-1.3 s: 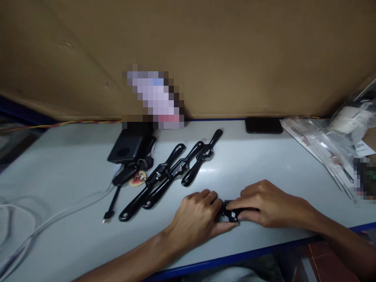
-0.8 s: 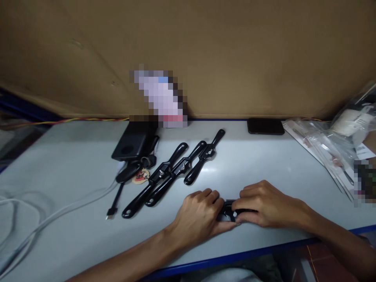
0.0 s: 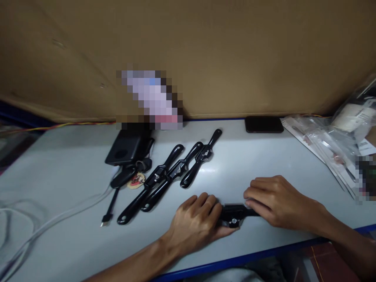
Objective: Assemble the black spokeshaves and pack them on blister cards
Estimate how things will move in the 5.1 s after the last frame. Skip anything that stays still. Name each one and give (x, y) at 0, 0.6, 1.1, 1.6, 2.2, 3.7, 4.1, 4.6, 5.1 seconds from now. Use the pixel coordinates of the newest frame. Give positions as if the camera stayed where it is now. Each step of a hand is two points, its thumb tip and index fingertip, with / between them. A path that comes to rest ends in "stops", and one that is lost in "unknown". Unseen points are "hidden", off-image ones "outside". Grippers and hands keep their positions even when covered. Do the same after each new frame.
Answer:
black spokeshave: (233, 214) (228, 211) (230, 215) (224, 197) stops
left hand: (236, 219)/(216, 214) (235, 218)/(215, 217) (236, 221)/(214, 215) (227, 204)/(207, 199) (225, 198)/(206, 198) (226, 202)/(208, 197) stops
right hand: (247, 201)/(252, 205) (234, 217)/(239, 224) (233, 211)/(245, 216) (241, 199)/(244, 203) (238, 194)/(242, 198) (238, 191)/(233, 196) (235, 196)/(233, 196) stops

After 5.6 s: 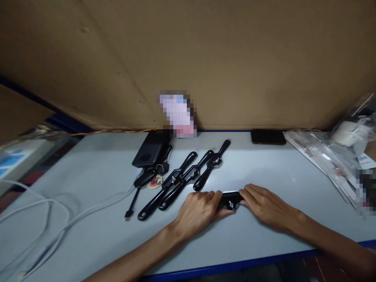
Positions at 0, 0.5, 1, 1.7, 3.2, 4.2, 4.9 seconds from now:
left hand: (232, 208)/(216, 203) (232, 208)/(216, 202) (231, 208)/(216, 202) (231, 209)/(216, 202) (224, 199)/(218, 195) (235, 208)/(217, 198) (232, 208)/(217, 199)

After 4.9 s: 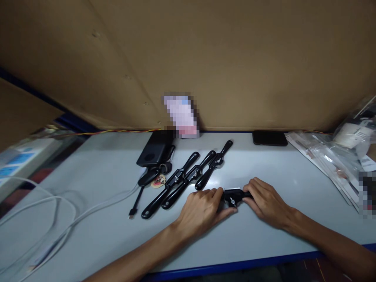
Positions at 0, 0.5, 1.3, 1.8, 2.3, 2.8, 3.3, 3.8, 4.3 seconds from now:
right hand: (244, 196)/(243, 197) (243, 198)/(243, 198) (244, 199)/(239, 197) (243, 200)/(238, 197) (241, 206)/(231, 197) (232, 208)/(235, 204) (244, 196)/(244, 195) (247, 199)/(240, 200) (244, 200)/(240, 200)

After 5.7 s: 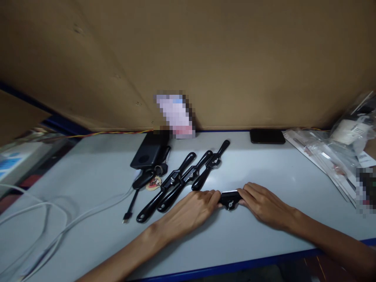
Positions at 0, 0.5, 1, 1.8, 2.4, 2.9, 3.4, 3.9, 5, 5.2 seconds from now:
black spokeshave: (230, 199) (230, 198) (229, 199) (226, 202) (225, 201) (233, 205) (242, 202) (302, 220) stops
clear plastic blister shell: hidden hidden hidden hidden hidden hidden (316, 149) (315, 153) (230, 169) (208, 175)
left hand: (218, 202)/(214, 208) (219, 202)/(214, 208) (219, 203)/(214, 208) (222, 203)/(215, 207) (218, 203)/(216, 209) (222, 200)/(219, 200) (230, 185)/(229, 186) (239, 178)/(246, 166) (211, 171)/(220, 141) (205, 150)/(213, 137)
right hand: (239, 201)/(238, 198) (240, 201)/(238, 197) (239, 202)/(238, 198) (232, 208)/(236, 206) (229, 208)/(238, 211) (240, 189)/(247, 187) (312, 153)/(312, 153) (305, 157)/(309, 151) (251, 171)/(243, 177) (212, 184)/(209, 196)

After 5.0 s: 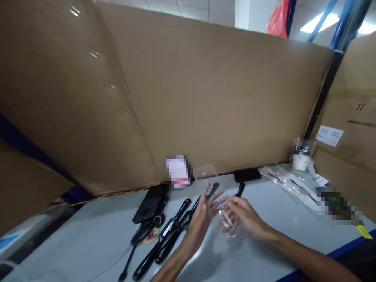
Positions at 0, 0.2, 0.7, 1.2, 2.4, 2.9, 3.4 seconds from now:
black spokeshave: (239, 196) (239, 196) (234, 200) (245, 184) (219, 201) (215, 205) (213, 209)
clear plastic blister shell: (216, 201) (201, 211) (201, 211) (204, 213) (210, 212) (209, 214) (208, 216)
left hand: (203, 201)/(208, 183) (198, 190)/(203, 182) (192, 189)/(206, 186) (194, 191)/(208, 188) (205, 201)/(219, 198) unknown
right hand: (228, 197)/(227, 207) (204, 215)/(202, 231) (245, 193)/(234, 194) (252, 188)/(258, 193) (191, 260)/(208, 227) (302, 204)/(301, 196) (307, 214)/(313, 207)

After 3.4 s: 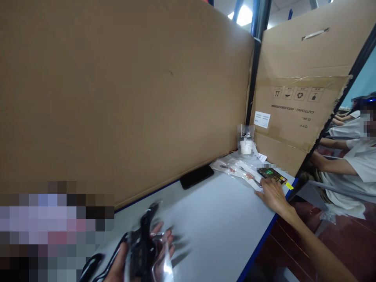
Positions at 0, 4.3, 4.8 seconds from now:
black spokeshave: (143, 251) outside outside
clear plastic blister shell: (149, 252) (103, 262) (104, 262)
left hand: (131, 237)/(157, 227) (37, 271)/(94, 231) (35, 273)/(93, 232)

